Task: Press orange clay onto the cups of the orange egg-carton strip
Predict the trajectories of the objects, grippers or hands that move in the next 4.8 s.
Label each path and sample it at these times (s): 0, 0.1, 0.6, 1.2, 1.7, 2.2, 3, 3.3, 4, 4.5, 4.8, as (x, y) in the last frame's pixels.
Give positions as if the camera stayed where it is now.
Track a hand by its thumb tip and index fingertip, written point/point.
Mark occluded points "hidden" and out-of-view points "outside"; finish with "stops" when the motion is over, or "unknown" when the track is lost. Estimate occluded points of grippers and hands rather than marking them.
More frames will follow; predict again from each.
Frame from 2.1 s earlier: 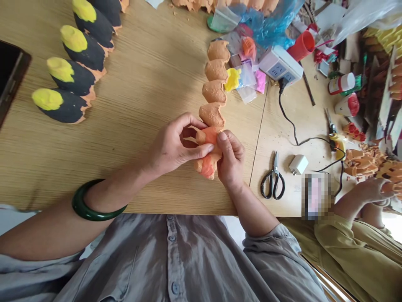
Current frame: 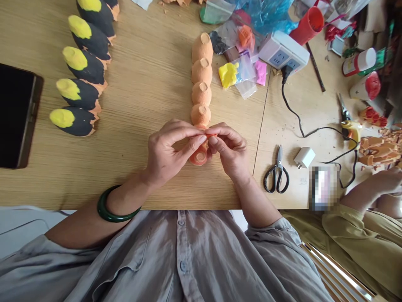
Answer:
small piece of orange clay: (210, 135) (209, 132) (209, 138) (208, 136) (207, 135) (209, 138) (222, 133) hidden hidden hidden hidden
left hand: (207, 134)/(208, 138) (205, 133)/(209, 134) (208, 136)/(211, 137) (209, 134)/(205, 141) (210, 136)/(208, 131) (211, 141)/(211, 143) (188, 129)/(182, 133) (192, 140)/(186, 142) (210, 128)/(205, 129) (214, 133)/(204, 130) (212, 130)/(202, 125)
right hand: (207, 135)/(204, 133) (211, 132)/(207, 131) (200, 143)/(200, 123) (204, 139)/(204, 137) (204, 138)/(204, 138) (205, 134)/(208, 145) (214, 125)/(220, 126) (202, 133)/(211, 140) (213, 115)/(224, 139) (211, 115)/(222, 139) (211, 117)/(223, 139)

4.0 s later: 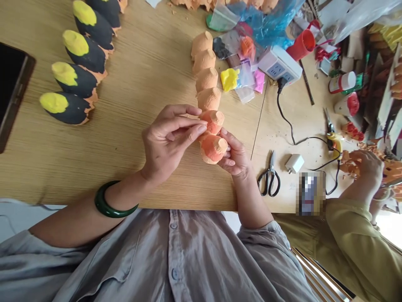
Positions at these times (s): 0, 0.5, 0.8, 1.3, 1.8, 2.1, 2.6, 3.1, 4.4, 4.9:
left hand: (212, 125)/(206, 126) (215, 131)/(204, 127) (213, 128)/(203, 123) (213, 131)/(201, 112) (205, 115)/(202, 128) (209, 122)/(203, 136) (213, 128)/(203, 137) (211, 134)/(203, 135) (203, 133)/(202, 136) (212, 129)/(198, 137)
right hand: (213, 114)/(222, 139) (212, 115)/(220, 139) (211, 117)/(220, 139) (210, 121)/(221, 139) (214, 118)/(223, 139) (214, 128)/(220, 142) (211, 120)/(220, 142) (208, 123)/(216, 142) (209, 124)/(216, 140) (205, 130)/(206, 135)

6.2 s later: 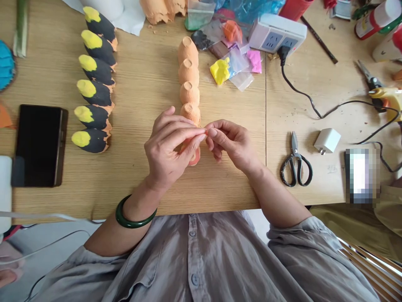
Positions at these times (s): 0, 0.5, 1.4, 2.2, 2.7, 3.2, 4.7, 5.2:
orange egg-carton strip: (190, 103) (190, 103) (190, 103) (190, 103) (192, 103) (202, 107) (197, 110) (197, 111)
small piece of orange clay: (207, 131) (206, 132) (209, 129) (205, 134) (205, 133) (212, 129) (202, 142) (199, 142)
left hand: (206, 131)/(207, 134) (203, 132)/(209, 135) (198, 125)/(202, 132) (203, 128)/(200, 139) (201, 131)/(183, 107) (205, 125)/(201, 122) (203, 142)/(197, 147) (204, 141)/(197, 144)
right hand: (202, 126)/(204, 133) (203, 130)/(208, 140) (210, 123)/(213, 124) (195, 136)/(206, 137) (197, 126)/(208, 134) (208, 121)/(213, 132) (208, 148)/(195, 142) (201, 152)/(195, 141)

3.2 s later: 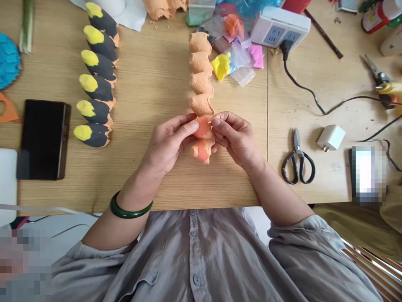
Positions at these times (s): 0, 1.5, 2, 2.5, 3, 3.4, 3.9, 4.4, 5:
orange egg-carton strip: (202, 99) (197, 102) (197, 102) (196, 102) (196, 101) (191, 90) (194, 95) (200, 101) (198, 94)
small piece of orange clay: (212, 122) (202, 136) (200, 136) (201, 135) hidden hidden hidden hidden hidden
left hand: (205, 119)/(202, 117) (203, 135)/(197, 141) (204, 135)/(197, 138) (203, 137)/(206, 132) (202, 136)/(206, 126) (206, 133)/(204, 124) (209, 134)/(205, 129) (204, 115)/(203, 133) (210, 125)/(205, 120)
right hand: (208, 113)/(213, 126) (208, 143)/(195, 136) (201, 146)/(195, 136) (199, 140)/(198, 136) (207, 127)/(204, 129) (203, 129)/(207, 129) (199, 136)/(209, 136) (199, 139)/(211, 137) (194, 148)/(212, 147)

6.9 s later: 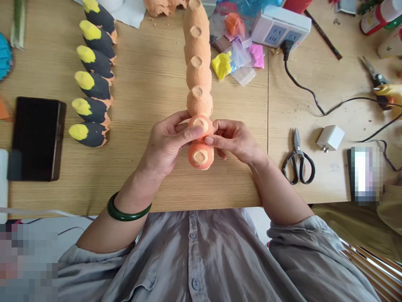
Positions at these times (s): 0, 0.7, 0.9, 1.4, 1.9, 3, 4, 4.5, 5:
orange egg-carton strip: (199, 89) (202, 92) (205, 94) (203, 92) (208, 93) (206, 91) (211, 85) (211, 74) (205, 78)
left hand: (209, 121)/(204, 115) (211, 123)/(204, 117) (206, 120)/(203, 127) (196, 111)/(200, 132) (200, 112)/(204, 134) (203, 113)/(205, 125) (199, 114)/(208, 129) (199, 123)/(212, 116) (202, 124)/(205, 126)
right hand: (198, 144)/(209, 142) (197, 147)/(212, 143) (202, 145)/(210, 145) (213, 131)/(211, 142) (210, 139)/(214, 144) (206, 130)/(215, 140) (203, 146)/(210, 141) (221, 122)/(216, 141) (206, 124)/(216, 144)

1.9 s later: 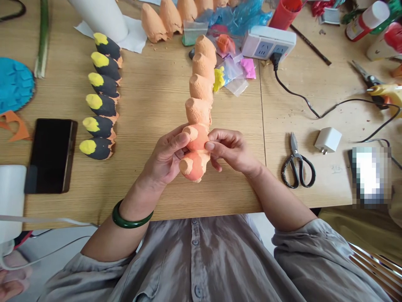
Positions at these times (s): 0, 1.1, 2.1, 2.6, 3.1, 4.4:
orange egg-carton strip: (199, 108) (197, 107) (201, 102) (201, 93) (197, 96) (190, 98)
left hand: (193, 125)/(199, 143) (196, 125)/(200, 135) (192, 127)/(203, 138) (193, 134)/(206, 126) (197, 135)/(201, 135) (198, 127)/(195, 129)
right hand: (203, 148)/(210, 152) (199, 141)/(210, 148) (198, 155)/(206, 149) (212, 133)/(212, 149) (199, 135)/(212, 152) (222, 126)/(221, 119)

